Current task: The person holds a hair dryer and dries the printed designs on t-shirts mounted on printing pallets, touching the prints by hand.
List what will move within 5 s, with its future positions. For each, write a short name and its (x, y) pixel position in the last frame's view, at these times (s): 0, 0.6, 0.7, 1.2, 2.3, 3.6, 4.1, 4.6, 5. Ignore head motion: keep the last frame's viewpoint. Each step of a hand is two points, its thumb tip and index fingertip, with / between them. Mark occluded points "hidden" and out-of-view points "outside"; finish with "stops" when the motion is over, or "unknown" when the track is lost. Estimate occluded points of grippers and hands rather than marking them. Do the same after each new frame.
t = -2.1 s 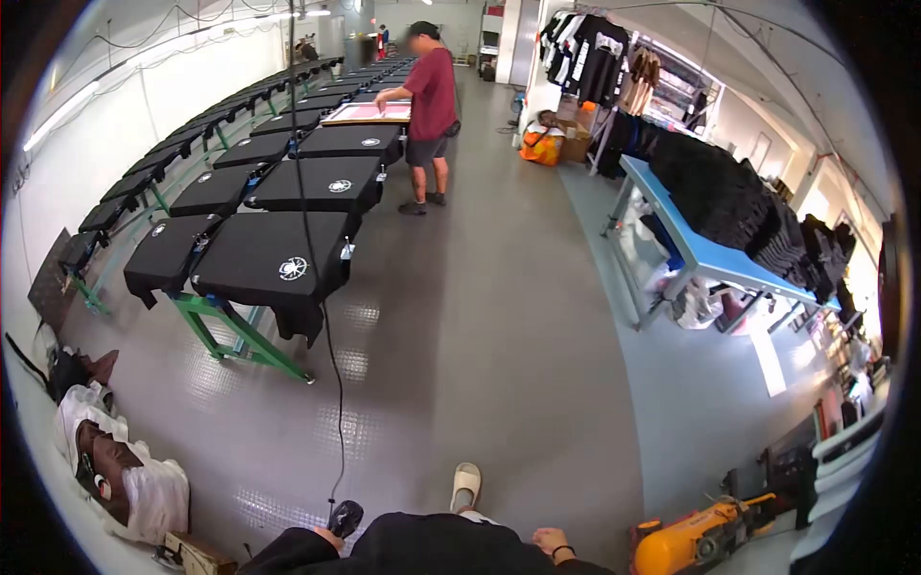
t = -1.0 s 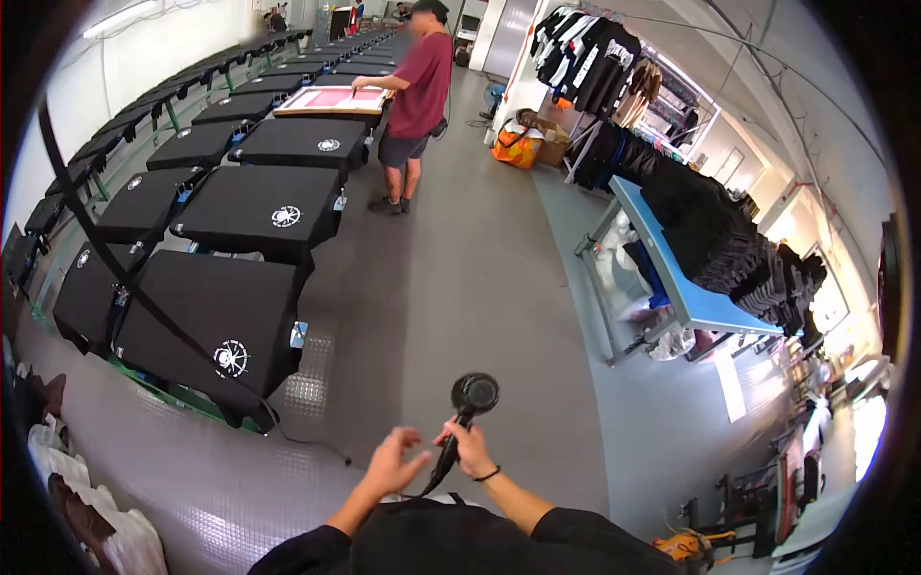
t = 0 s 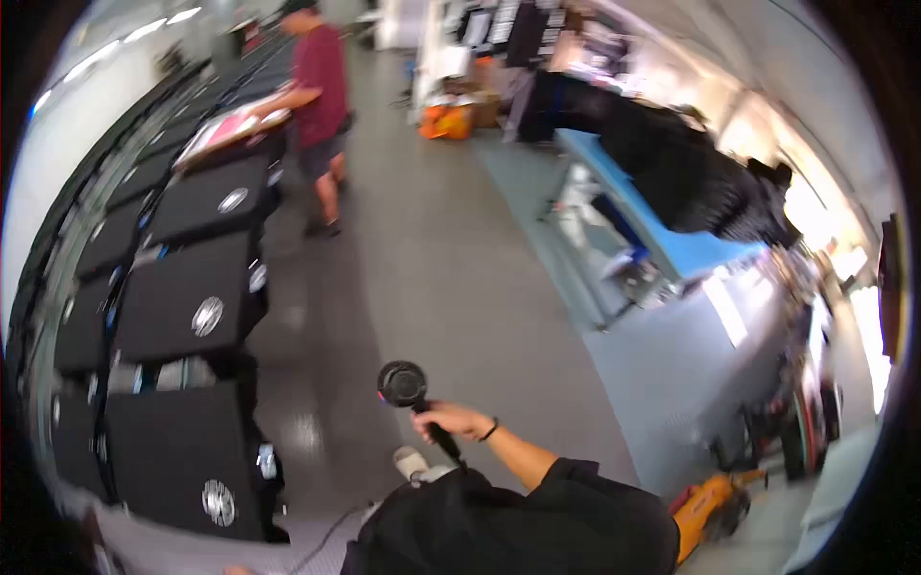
black hair dryer: (404, 388) (284, 384) (234, 386) (159, 462) (171, 464) (161, 494) (157, 466) (179, 333) (218, 239)
left hand: (216, 564)/(213, 572) outside (235, 565)/(241, 562) (204, 535)/(213, 534) (212, 541)/(216, 535) (229, 548)/(226, 543) (211, 547)/(218, 544) unknown
right hand: (414, 420)/(417, 422) (303, 409)/(319, 409) (251, 400)/(263, 411) (157, 460)/(193, 475) (162, 460)/(201, 474) (166, 497)/(183, 493) (170, 479)/(200, 481) unknown

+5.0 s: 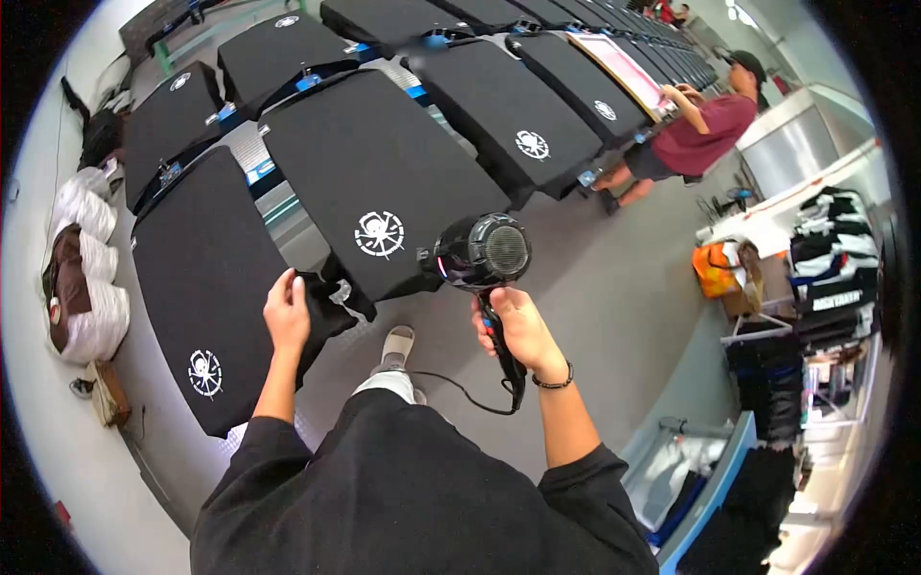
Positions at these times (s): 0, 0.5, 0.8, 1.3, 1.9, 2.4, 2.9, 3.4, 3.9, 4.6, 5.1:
black hair dryer: (484, 256) (418, 162) (417, 139) (461, 174) (399, 157) (414, 184) (411, 166) (425, 195) (407, 186) (536, 182) (634, 159)
left hand: (295, 278)/(289, 269) (303, 228)/(292, 223) (299, 203)/(287, 202) (314, 198)/(302, 195) (307, 218)/(295, 214) (312, 212)/(299, 207) (310, 216)/(298, 210) (308, 222)/(297, 217) (317, 216)/(304, 210) (373, 203)/(360, 196) (573, 187)/(570, 178)
right hand: (493, 278)/(470, 308) (420, 185)/(419, 218) (421, 160)/(419, 199) (468, 188)/(460, 220) (417, 159)/(408, 204) (433, 184)/(426, 228) (419, 183)/(419, 208) (434, 213)/(439, 238) (420, 207)/(418, 233) (555, 199)/(537, 228) (644, 176)/(619, 185)

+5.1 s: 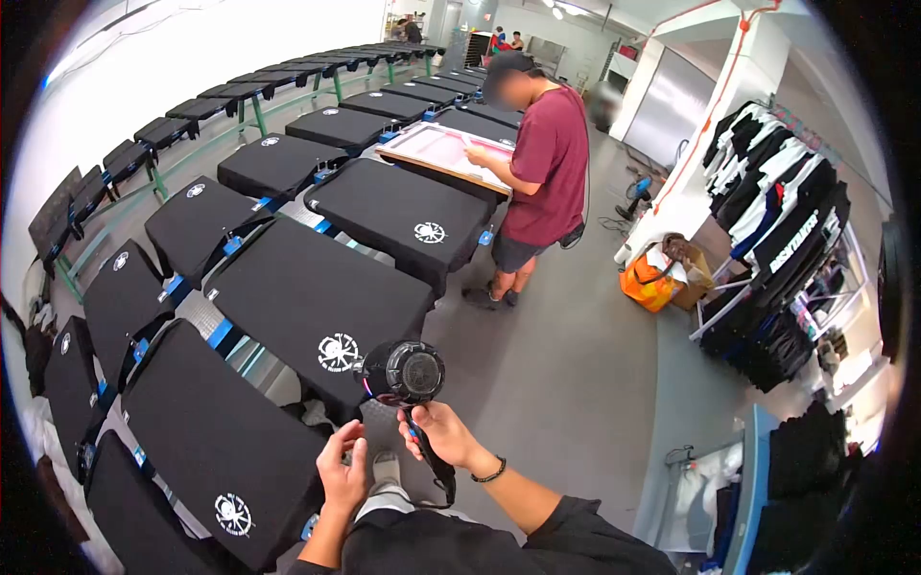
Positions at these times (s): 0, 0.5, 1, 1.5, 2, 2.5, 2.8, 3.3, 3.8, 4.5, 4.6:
black hair dryer: (403, 377) (340, 284) (313, 263) (285, 287) (292, 304) (294, 311) (299, 310) (279, 337) (262, 306) (294, 315) (277, 315)
left hand: (356, 436)/(352, 422) (315, 330)/(315, 319) (319, 310)/(307, 290) (302, 312)/(297, 325) (321, 324)/(316, 333) (321, 337)/(315, 344) (318, 340)/(310, 348) (295, 373)/(288, 378) (282, 341)/(278, 350) (303, 355)/(298, 358) (291, 354)/(286, 356)
right hand: (416, 406)/(398, 420) (343, 310)/(336, 322) (328, 300)/(329, 291) (372, 304)/(374, 287) (378, 299)/(377, 288) (379, 301)/(377, 293) (378, 313)/(374, 310) (389, 321)/(385, 316) (385, 338)/(382, 326) (390, 326)/(393, 316) (390, 326)/(393, 317)

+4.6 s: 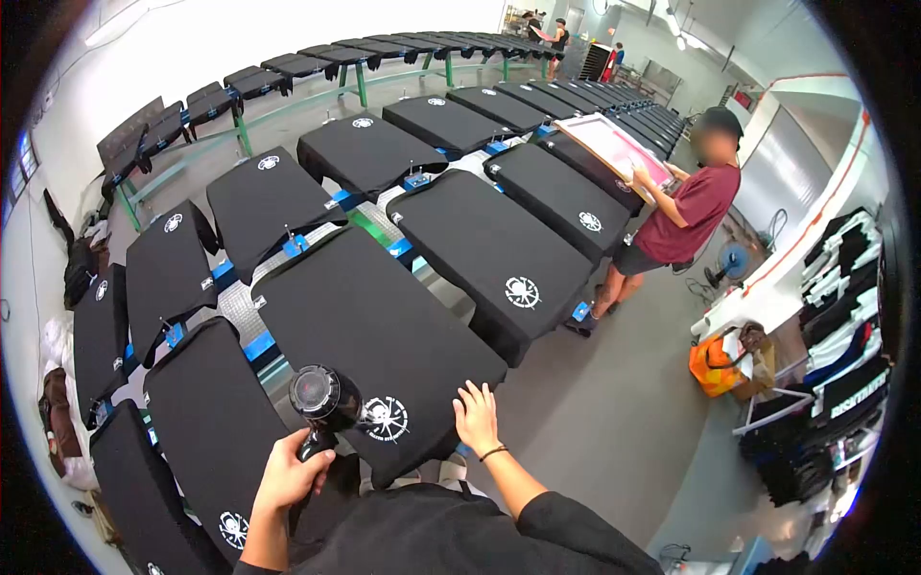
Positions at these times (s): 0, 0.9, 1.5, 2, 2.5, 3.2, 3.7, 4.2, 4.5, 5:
black hair dryer: (325, 401) (343, 388) (350, 398) (340, 396) (339, 397) (334, 403) (339, 392) (359, 415) (405, 452) (546, 406)
left hand: (334, 454)/(328, 451) (347, 442)/(342, 436) (351, 454)/(349, 439) (343, 449)/(341, 437) (344, 454)/(342, 443) (342, 459)/(337, 455) (347, 449)/(342, 445) (380, 468)/(365, 460) (432, 500)/(420, 494) (554, 457)/(542, 451)

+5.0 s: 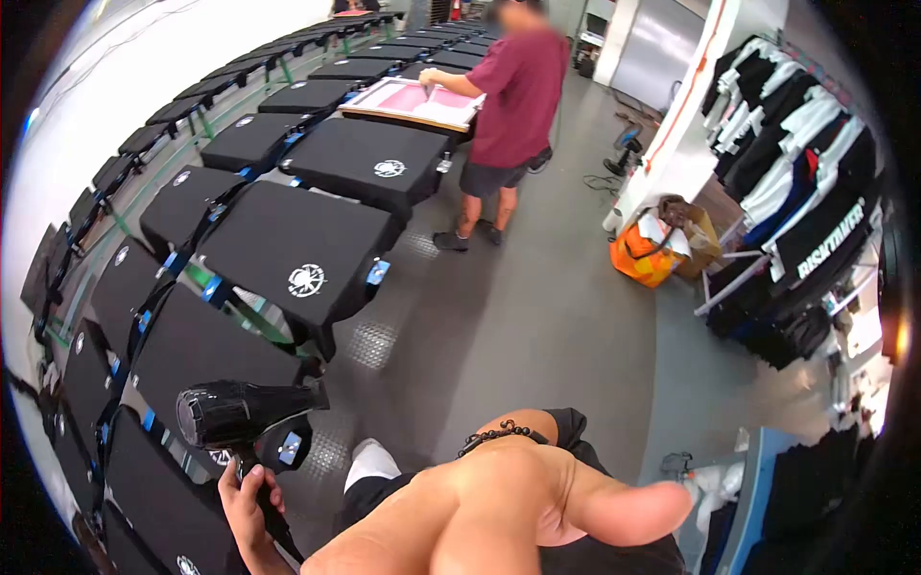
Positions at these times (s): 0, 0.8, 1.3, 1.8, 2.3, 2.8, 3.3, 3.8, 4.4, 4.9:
black hair dryer: (233, 415) (247, 241) (240, 238) (257, 231) (248, 262) (250, 237) (264, 240) (238, 245) (257, 226) (247, 257)
left hand: (256, 466)/(254, 460) (260, 269)/(261, 271) (261, 259)/(260, 267) (286, 243)/(285, 252) (286, 266)/(281, 273) (277, 245)/(266, 261) (284, 254)/(281, 262) (260, 260)/(259, 268) (276, 242)/(275, 249) (268, 274)/(264, 279)
right hand: (694, 466)/outside (421, 43)/(323, 74) (367, 61)/(311, 84) (334, 242)/(329, 237) (340, 235)/(335, 232) (344, 228)/(340, 226) (346, 224)/(342, 221) stops

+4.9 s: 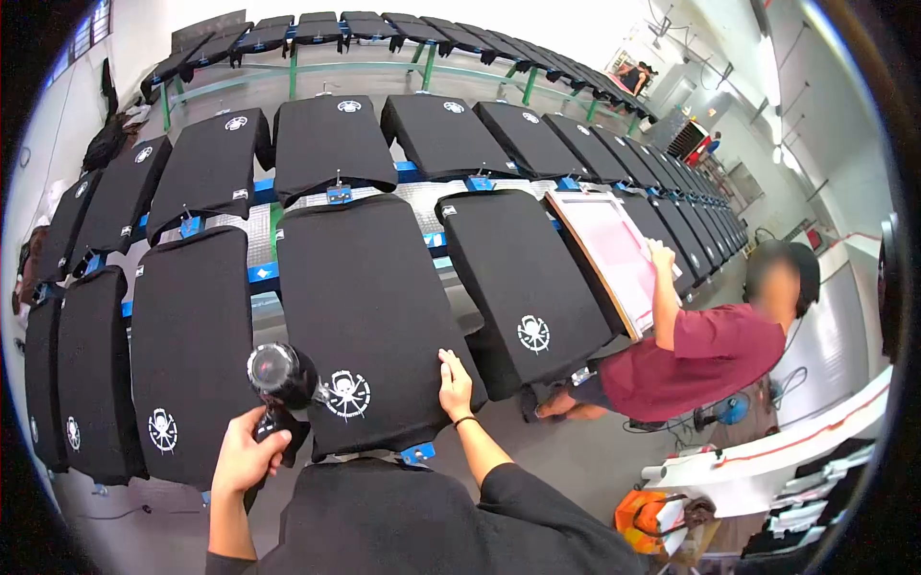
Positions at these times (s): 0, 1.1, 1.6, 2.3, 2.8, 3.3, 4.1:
black hair dryer: (283, 379) (303, 364) (324, 368) (357, 441) (408, 470) (410, 478) outside
left hand: (289, 435)/(284, 425) (305, 426)/(302, 415) (315, 426)/(314, 406) (368, 502)/(354, 482) (427, 520)/(401, 497) (420, 530)/(397, 503) outside
right hand: (445, 363)/(440, 353) (457, 366)/(448, 358) (457, 385)/(448, 377) (455, 432)/(450, 430) (452, 524)/(429, 504) (439, 529)/(419, 511) outside

